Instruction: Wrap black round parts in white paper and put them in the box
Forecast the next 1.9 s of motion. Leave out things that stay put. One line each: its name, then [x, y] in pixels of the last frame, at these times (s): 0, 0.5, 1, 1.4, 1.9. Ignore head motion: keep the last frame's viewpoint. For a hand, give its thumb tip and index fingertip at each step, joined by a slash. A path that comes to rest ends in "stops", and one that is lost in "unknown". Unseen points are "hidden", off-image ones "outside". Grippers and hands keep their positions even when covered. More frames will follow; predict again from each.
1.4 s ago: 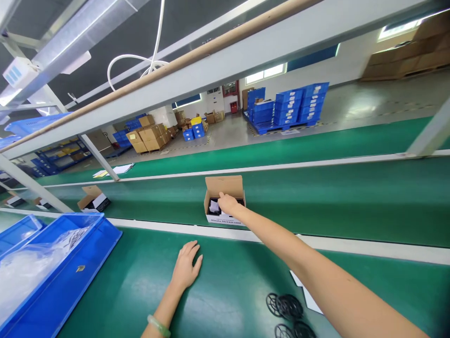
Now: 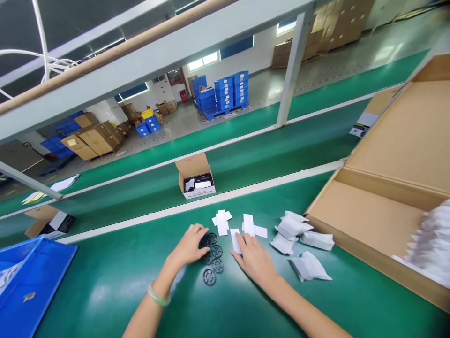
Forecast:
flat white paper slip: [236, 240] [240, 248] [242, 250] [226, 277] [225, 289]
black round spoked part: [204, 242] [206, 238] [219, 257] [223, 254] [234, 266]
white paper packet: [309, 267] [309, 267] [309, 267] [309, 267] [283, 282]
left hand: [207, 244]/[211, 230] [209, 242]/[203, 236] [220, 253]/[219, 249] [226, 253]/[225, 251] [235, 261]/[236, 261]
right hand: [236, 249]/[235, 238] [250, 251]/[246, 242] [251, 254]/[252, 255] [261, 261]/[255, 259] [299, 274]/[292, 271]

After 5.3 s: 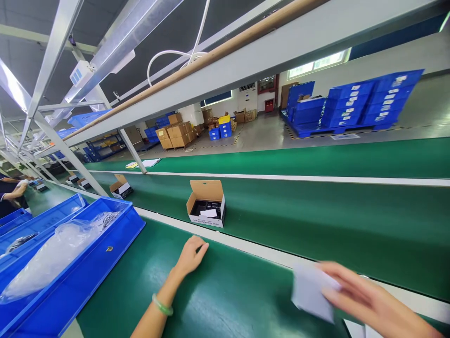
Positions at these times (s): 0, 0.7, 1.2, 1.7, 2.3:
white paper packet: [313, 291] [215, 211] [230, 208] stops
left hand: [207, 243]/[207, 252] [211, 259]/[213, 264] [233, 282]/[237, 275] outside outside
right hand: [292, 265]/[288, 258] [217, 208]/[215, 208] [305, 257]/[295, 253] outside outside

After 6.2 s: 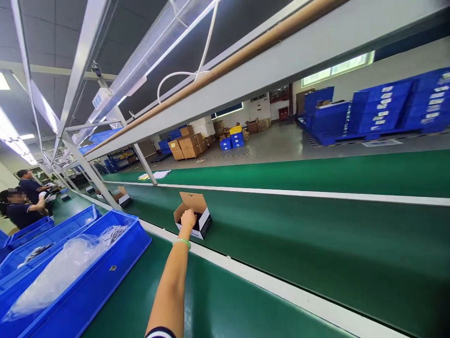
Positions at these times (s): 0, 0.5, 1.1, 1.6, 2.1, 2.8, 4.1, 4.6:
white paper packet: hidden hidden [229, 256] [206, 227] hidden hidden hidden hidden
left hand: [197, 214]/[195, 213] [208, 225]/[211, 213] [216, 272]/[219, 260] [219, 276]/[222, 265] [257, 335]/[265, 314] outside outside unknown

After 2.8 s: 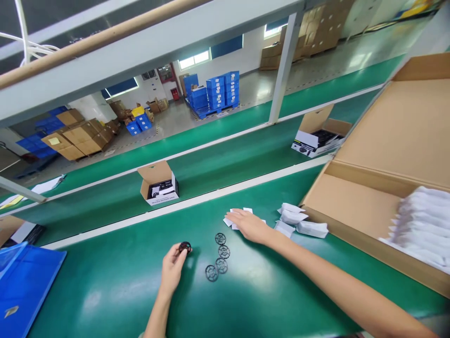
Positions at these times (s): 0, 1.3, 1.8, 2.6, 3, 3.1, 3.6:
black round spoked part: [185, 248] [189, 233] [213, 243] [215, 247] [211, 243] stops
flat white paper slip: [230, 222] [193, 248] [211, 259] [218, 262] [215, 259] stops
white paper packet: [284, 228] [283, 251] [248, 241] [225, 236] [221, 234] stops
left hand: [188, 250]/[190, 247] [188, 234]/[188, 231] [212, 244]/[213, 242] [212, 247]/[213, 243] [208, 244]/[209, 240] stops
right hand: [236, 225]/[224, 221] [280, 254]/[274, 243] [257, 238]/[242, 231] [338, 225]/[326, 221] [388, 237]/[392, 243] [387, 237]/[390, 243] [374, 232]/[378, 242]

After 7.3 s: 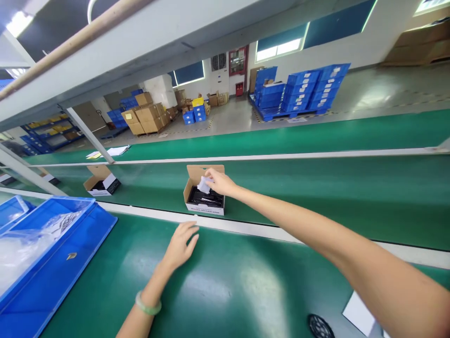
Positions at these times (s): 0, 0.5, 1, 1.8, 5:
white paper packet: [205, 184] [211, 195] [229, 194] [229, 194] hidden
flat white paper slip: [360, 313] [360, 313] [361, 304] outside hidden
white paper packet: hidden hidden outside outside [267, 228]
left hand: [196, 236]/[201, 229] [225, 308]/[232, 296] outside outside [181, 192]/[181, 189]
right hand: [208, 183]/[205, 178] [219, 191]/[215, 192] [393, 333]/[363, 313] outside [267, 223]/[264, 216]

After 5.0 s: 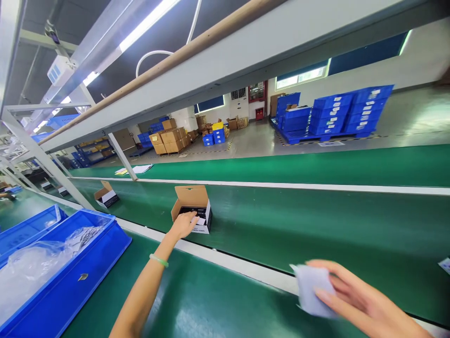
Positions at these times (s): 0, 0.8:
white paper packet: [314, 290] [202, 219]
left hand: [198, 218]/[198, 214] [184, 292]/[188, 275]
right hand: [315, 283]/[307, 270] [210, 216]/[206, 217]

